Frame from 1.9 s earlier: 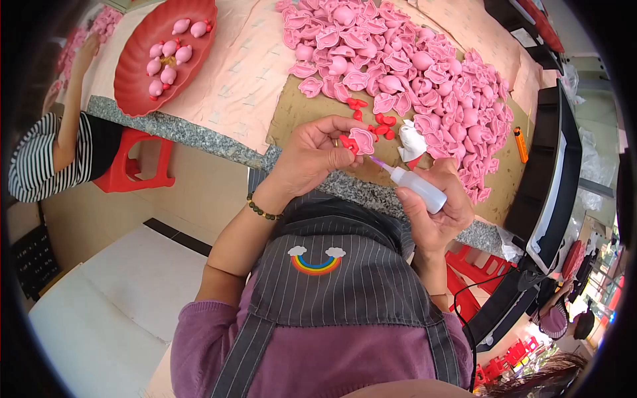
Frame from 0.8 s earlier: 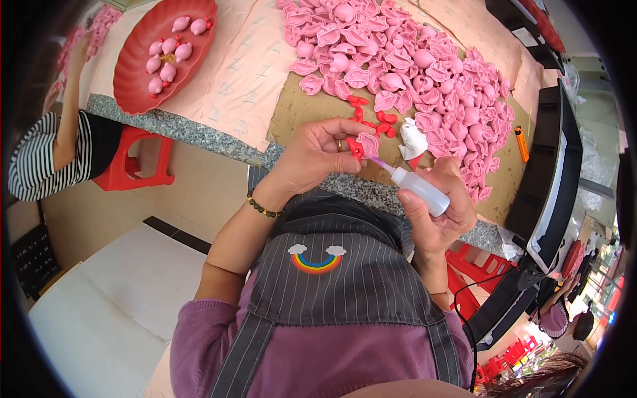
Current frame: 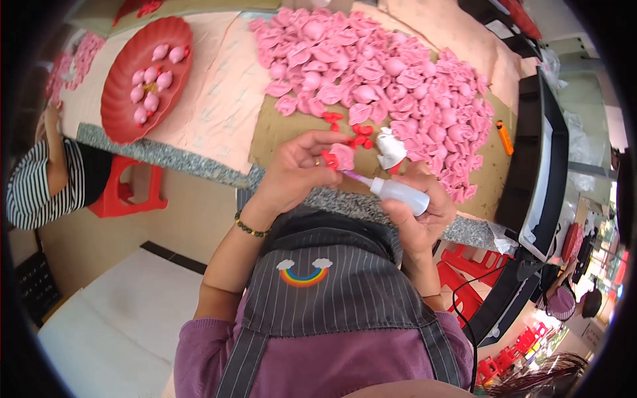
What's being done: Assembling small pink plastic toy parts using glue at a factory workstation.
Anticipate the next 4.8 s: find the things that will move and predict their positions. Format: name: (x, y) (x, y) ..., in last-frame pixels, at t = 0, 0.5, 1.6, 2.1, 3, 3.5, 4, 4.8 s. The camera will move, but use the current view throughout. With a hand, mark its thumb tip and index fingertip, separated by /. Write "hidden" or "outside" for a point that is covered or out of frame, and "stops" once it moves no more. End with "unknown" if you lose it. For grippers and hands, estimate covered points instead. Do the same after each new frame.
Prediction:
glue bottle with purple nozzle: (400, 194) (481, 153) (411, 179) (410, 170) (409, 188) (405, 193) stops
pink toy half-shell with red feet: (339, 157) (334, 156) (359, 156) (363, 178) (364, 168) (367, 172) (370, 174) (370, 178)
pink toy half-shell: hidden hidden (382, 166) (383, 161) (385, 172) (378, 176) stops
left hand: (338, 177)/(344, 141) (328, 173)/(335, 139) (349, 167)/(362, 136) (359, 201)/(365, 156) (358, 182)/(365, 154) (362, 186)/(369, 156) (365, 188)/(374, 160) (367, 191)/(375, 163)
right hand: (383, 203)/(398, 181) (458, 143)/(472, 138) (385, 178)/(394, 168) (382, 172)/(388, 157) (382, 188)/(395, 171) (376, 190)/(388, 174) unknown

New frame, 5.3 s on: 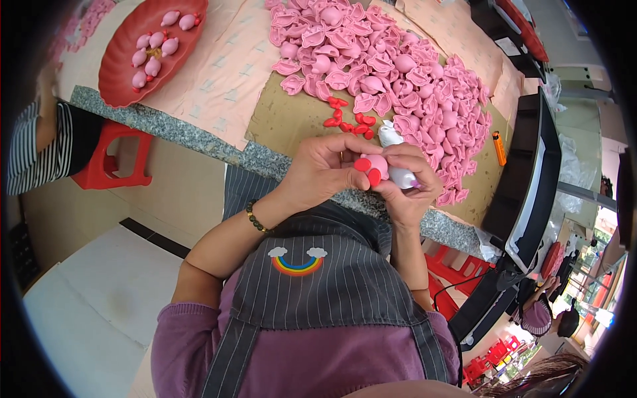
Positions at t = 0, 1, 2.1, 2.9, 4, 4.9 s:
glue bottle with purple nozzle: (402, 177) (392, 183) (413, 167) (398, 184) (389, 169) (386, 165)
pink toy half-shell with red feet: (371, 168) (362, 168) (362, 172) (370, 173) (357, 150) (363, 146)
pink toy half-shell: (378, 165) (368, 167) (368, 167) (375, 169) (363, 150) (368, 149)
left hand: (368, 184)/(378, 151) (359, 176)/(366, 156) (360, 187)/(364, 157) (363, 175)/(370, 157) (351, 155)/(358, 138) (358, 148)/(365, 132)
right hand: (375, 184)/(390, 158) (361, 181)/(375, 162) (393, 181)/(396, 157) (364, 191)/(377, 160) (354, 161)/(366, 144) (355, 162)/(374, 135)

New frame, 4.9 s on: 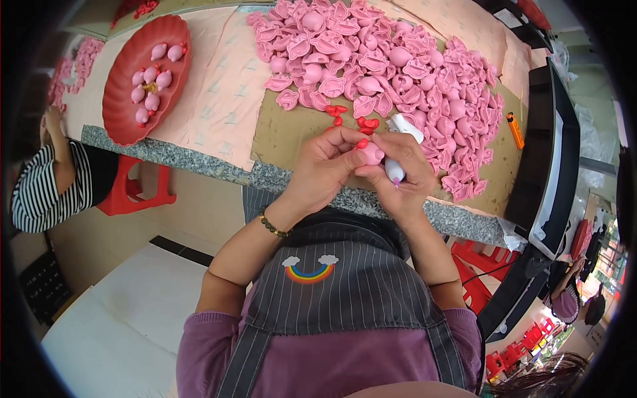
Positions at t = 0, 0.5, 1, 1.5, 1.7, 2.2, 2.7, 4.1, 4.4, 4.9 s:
glue bottle with purple nozzle: (393, 170) (402, 175) (412, 174) (413, 173) (412, 173) (417, 153) (405, 163) (417, 144) (421, 151) (395, 182)
pink toy half-shell with red feet: (368, 152) (372, 174) (384, 176) (381, 172) (381, 169) (143, 94) (145, 108) stops
pink toy half-shell: (373, 154) (376, 174) (381, 173) (380, 168) (378, 165) (141, 97) (145, 107) stops
pink toy half-shell: hidden hidden hidden hidden hidden hidden hidden (320, 132) (348, 141) (359, 143)
small red toy feet piece: hidden hidden hidden hidden hidden hidden hidden (385, 134) (385, 148) (374, 154)
left hand: (362, 155)/(369, 137) (369, 185)/(372, 158) (381, 191)/(384, 163) (378, 179)/(385, 162) (377, 177)/(382, 157) (158, 96)/(144, 85) (279, 105)/(277, 93) (332, 138)/(332, 122) (350, 141)/(351, 128) (358, 146)/(360, 127)
right hand: (361, 170)/(376, 140) (371, 190)/(372, 157) (386, 187)/(381, 151) (389, 191)/(391, 158) (386, 186)/(385, 157) (391, 146)/(395, 125) (377, 151)/(379, 134) (387, 143)/(389, 128) (390, 153)/(392, 134) (377, 156)/(381, 145)

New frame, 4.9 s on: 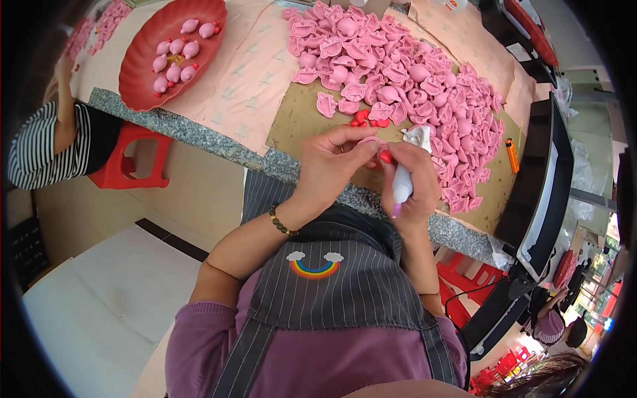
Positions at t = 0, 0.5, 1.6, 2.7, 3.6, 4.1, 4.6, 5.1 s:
glue bottle with purple nozzle: (402, 184) (420, 173) (403, 183) (415, 176) (432, 171) (438, 186) (426, 182) (423, 185)
pink toy half-shell: (371, 145) (382, 154) (384, 162) (387, 163) (375, 149) (373, 151) stops
small red toy feet piece: (385, 156) (378, 158) hidden (375, 156) (364, 151) stops
left hand: (370, 148)/(374, 131) (371, 152)/(377, 137) (378, 162)/(384, 144) (379, 170)/(381, 125) (365, 158)/(372, 134) (360, 158)/(369, 137) stops
right hand: (387, 159)/(394, 149) (385, 168)/(393, 155) (376, 168)/(390, 147) (385, 169)/(387, 156) (428, 180)/(427, 164) (419, 191)/(436, 170) (407, 186)/(424, 167) (402, 187)/(423, 170)

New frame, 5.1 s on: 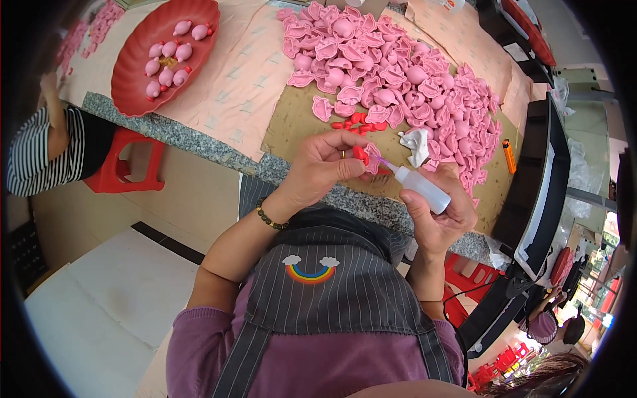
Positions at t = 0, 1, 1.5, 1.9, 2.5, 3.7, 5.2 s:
glue bottle with purple nozzle: (422, 189) (426, 187) (425, 186) (426, 184) (426, 186) (418, 190) (521, 166)
pink toy half-shell: (371, 158) (373, 158) (372, 158) (372, 157) (368, 152) (364, 144) (358, 148)
small red toy feet piece: (360, 154) (362, 154) (361, 155) (361, 154) (357, 153) (352, 146) (346, 147)
left hand: (358, 165)/(368, 141) (361, 164)/(371, 144) (360, 165)/(370, 142) (359, 162)/(369, 138) (358, 163)/(365, 134) (356, 156)/(362, 128) (346, 156)/(356, 131)
right hand: (401, 192)/(422, 174) (404, 188)/(425, 173) (406, 188)/(424, 171) (406, 187)/(425, 171) (408, 187)/(425, 172) (398, 193)/(417, 179) (506, 150)/(511, 154)

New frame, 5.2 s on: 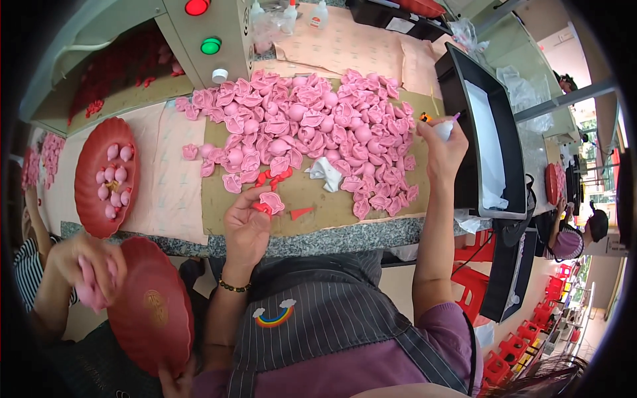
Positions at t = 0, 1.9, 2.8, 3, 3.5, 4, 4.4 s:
glue bottle with purple nozzle: (443, 129) (345, 195) (341, 209) (349, 211) (337, 225) (337, 227) (328, 223)
pink toy half-shell: (272, 203) (294, 213) (293, 211) (293, 207) (296, 207) (297, 212) (293, 209)
small red toy feet piece: (262, 207) (284, 217) (282, 215) (284, 210) (293, 213) (294, 216) (289, 215)
pink toy half-shell: hidden (311, 195) (313, 208) (317, 200) (302, 210) stops
left hand: (262, 215)/(267, 188) (278, 223)/(291, 199) (278, 220)/(288, 197) (286, 216)/(290, 195) (296, 223)/(296, 198) (301, 226)/(297, 200) (296, 224)/(294, 202)
right hand: (421, 124)/(427, 125) (319, 200)/(319, 190) (316, 218)/(310, 200) (320, 214)/(318, 191) (309, 218)/(305, 205) (309, 218)/(305, 207) (301, 216)/(297, 201)

